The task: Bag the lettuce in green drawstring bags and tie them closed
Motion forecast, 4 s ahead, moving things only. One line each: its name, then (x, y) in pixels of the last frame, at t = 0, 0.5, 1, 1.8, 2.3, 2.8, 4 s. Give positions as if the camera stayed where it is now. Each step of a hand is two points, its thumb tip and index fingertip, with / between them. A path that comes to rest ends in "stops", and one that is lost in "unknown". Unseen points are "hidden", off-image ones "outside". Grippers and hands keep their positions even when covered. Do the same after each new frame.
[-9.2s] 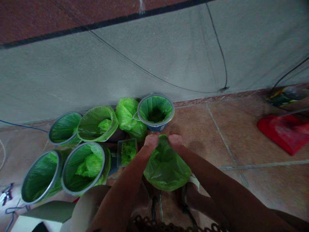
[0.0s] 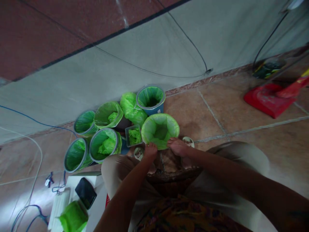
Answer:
right hand: (171, 147)/(168, 148) (170, 147)/(165, 144) (170, 141)/(167, 141) (170, 147)/(165, 144) (175, 138)/(173, 140) (175, 141)/(173, 144) (174, 143)/(172, 145)

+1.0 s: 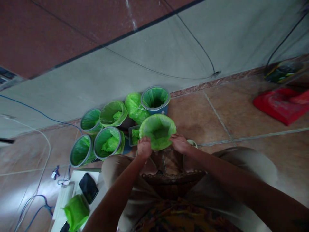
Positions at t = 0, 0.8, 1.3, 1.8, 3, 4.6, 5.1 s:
light gray bin lined with a green bag: (158, 132) (163, 130) (163, 130) (165, 131) (165, 132) (164, 133) (163, 133)
left hand: (149, 145)/(151, 140) (154, 146)/(155, 147) (164, 148)/(165, 145) (162, 150)/(163, 149) (164, 151)/(164, 152) (156, 150)/(158, 151) (172, 151)/(173, 147)
right hand: (172, 143)/(169, 142) (173, 149)/(168, 146) (178, 140)/(175, 141) (177, 144)/(176, 146) (177, 145)/(175, 147) (178, 142)/(173, 140) (179, 136)/(182, 136)

